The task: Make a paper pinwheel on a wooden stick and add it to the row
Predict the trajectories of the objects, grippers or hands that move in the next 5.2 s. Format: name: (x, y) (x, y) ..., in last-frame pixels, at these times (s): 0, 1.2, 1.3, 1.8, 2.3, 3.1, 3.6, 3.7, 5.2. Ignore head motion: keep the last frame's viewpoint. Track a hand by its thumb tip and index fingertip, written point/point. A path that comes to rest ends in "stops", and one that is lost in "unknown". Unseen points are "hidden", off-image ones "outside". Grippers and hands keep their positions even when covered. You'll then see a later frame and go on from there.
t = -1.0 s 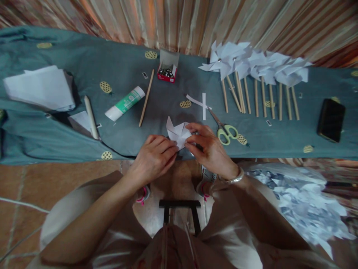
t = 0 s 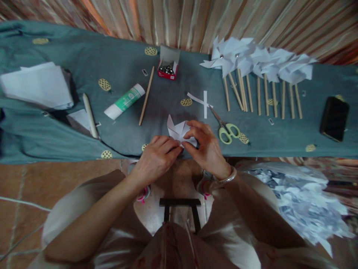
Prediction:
white paper pinwheel head: (180, 134) (177, 134) (175, 133) (166, 131) (153, 122) (140, 109) (139, 104) (144, 111) (180, 123)
left hand: (178, 151)/(181, 151) (165, 134)/(167, 129) (164, 131)/(171, 131) (172, 137)/(167, 126) (155, 127)/(151, 116) (141, 115)/(138, 107) (143, 114)/(136, 104) (148, 118)/(142, 107) (182, 128)/(181, 120)
right hand: (185, 142)/(185, 140) (184, 142)/(175, 140) (183, 143)/(172, 140) (175, 150)/(163, 136) (179, 95)/(175, 91) (164, 58)/(162, 60) (175, 86)/(172, 89) (181, 116)/(179, 119) (184, 128)/(181, 128)

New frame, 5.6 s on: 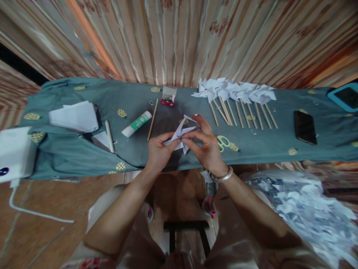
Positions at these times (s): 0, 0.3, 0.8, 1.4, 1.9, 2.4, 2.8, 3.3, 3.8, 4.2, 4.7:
white paper pinwheel head: (180, 137) (182, 138) (182, 140) (184, 143) (181, 144) (196, 145) (204, 146) (196, 160) (200, 155) (206, 150) (198, 160)
wooden stick: (153, 120) (153, 120) (153, 120) (153, 120) (153, 120) (152, 115) (156, 118) (149, 126) (163, 157) (195, 167) (185, 163)
left hand: (182, 140)/(182, 136) (182, 141)/(182, 136) (183, 142)/(182, 138) (183, 145)/(182, 140) (183, 144)/(182, 141) (154, 127)/(155, 118) (155, 131)/(153, 124) (167, 136)/(165, 134) (183, 151)/(181, 149) (193, 163)/(199, 161) (190, 160)/(188, 158)
right hand: (184, 139)/(182, 139) (183, 140)/(183, 140) (182, 141)/(188, 120) (182, 143)/(186, 125) (181, 143)/(185, 129) (197, 142)/(200, 130) (207, 145)/(205, 136) (200, 160)/(200, 156) (202, 153)/(196, 139) (207, 150)/(200, 140) (205, 157)/(203, 156)

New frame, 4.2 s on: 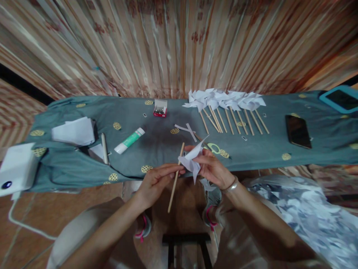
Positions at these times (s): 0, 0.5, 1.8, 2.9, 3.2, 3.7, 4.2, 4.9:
white paper pinwheel head: (191, 160) (183, 170) (185, 167) (177, 164) (177, 163) (179, 162) (182, 160) (182, 160)
wooden stick: (176, 177) (168, 174) (176, 174) (171, 196) (172, 195) (171, 195) (171, 190) (175, 189)
left hand: (178, 173)/(184, 170) (175, 170)/(175, 168) (179, 174)/(175, 188) (180, 179)/(179, 181) (180, 178)/(179, 181) (180, 177)/(178, 180) (181, 175)/(180, 179) (184, 175)/(182, 177)
right hand: (190, 160)/(186, 150) (189, 166)/(187, 165) (190, 163)/(190, 160) (178, 165)/(184, 160) (179, 164)/(184, 160) (179, 161)/(184, 159) (183, 154)/(183, 149) (175, 163)/(182, 163)

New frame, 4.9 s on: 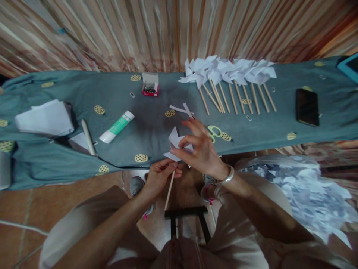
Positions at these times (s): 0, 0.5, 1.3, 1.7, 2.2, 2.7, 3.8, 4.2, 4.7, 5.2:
white paper pinwheel head: (179, 146) (176, 145) (179, 146) (177, 146) (177, 144) (176, 145) (186, 146) (184, 148) (187, 154) (186, 157)
wooden stick: (172, 179) (173, 179) (173, 180) (173, 179) (172, 179) (172, 178) (171, 173) (170, 175) (171, 177) (173, 166)
left hand: (182, 163)/(180, 165) (181, 163)/(180, 163) (182, 162)/(179, 164) (182, 162)/(179, 164) (180, 163)/(179, 162) (180, 162)/(179, 162) (179, 161)/(178, 158) (180, 161)/(179, 158) (181, 162)/(180, 161) (180, 161)/(181, 160)
right hand: (171, 151)/(179, 150) (163, 154)/(175, 150) (181, 146)/(181, 147) (181, 146)/(175, 148) (178, 154)/(165, 151) (180, 152)/(171, 149) (185, 142)/(191, 119) (190, 148)/(185, 128) (188, 150)/(188, 141) (188, 151)/(189, 154)

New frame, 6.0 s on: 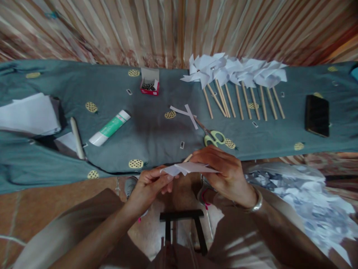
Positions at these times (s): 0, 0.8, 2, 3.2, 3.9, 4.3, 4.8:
white paper pinwheel head: (187, 169) (181, 149) (172, 154) stops
wooden stick: (171, 178) (167, 167) (172, 192) (162, 188) (164, 189) stops
left hand: (174, 174)/(178, 180) (172, 169)/(174, 165) (177, 175)/(175, 173) (163, 167)/(172, 157) (165, 166)/(173, 157) stops
right hand: (201, 165)/(188, 165) (182, 157)/(183, 156) (174, 155)/(176, 154) (175, 155)/(178, 152) (175, 155)/(177, 155) (170, 161)/(174, 156) (171, 159)/(175, 155)

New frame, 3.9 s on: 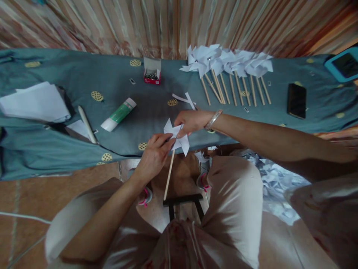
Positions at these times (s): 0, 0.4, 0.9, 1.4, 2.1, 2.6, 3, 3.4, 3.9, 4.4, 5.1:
white paper pinwheel head: (177, 137) (177, 137) (176, 136) (176, 137) (176, 137) (178, 139) (179, 136) (186, 127) (191, 79) (190, 68) (201, 65)
wooden stick: (171, 167) (171, 167) (171, 168) (171, 167) (172, 164) (167, 161) (168, 163) (179, 157) (183, 118) (183, 108) (197, 101)
silver thumbtack: hidden hidden hidden hidden (176, 136) (177, 139) (178, 136) (185, 127) (191, 79) (191, 69) (201, 65)
left hand: (171, 147)/(177, 140) (171, 146)/(176, 140) (172, 147)/(177, 139) (171, 148)/(176, 141) (171, 147)/(176, 140) (171, 147)/(176, 140) (171, 146)/(177, 138) (164, 134)/(167, 125) (178, 126)/(178, 132) (187, 123)/(182, 124) (204, 111)/(197, 113)
right hand: (178, 138)/(181, 138) (175, 143)/(178, 139) (175, 142)/(178, 139) (177, 137)/(181, 138) (178, 136)/(181, 130) (165, 170)/(166, 162) (165, 162)/(165, 167) (175, 155)/(171, 156) (180, 115)/(173, 120) (185, 105)/(180, 109) (194, 103)/(194, 110)

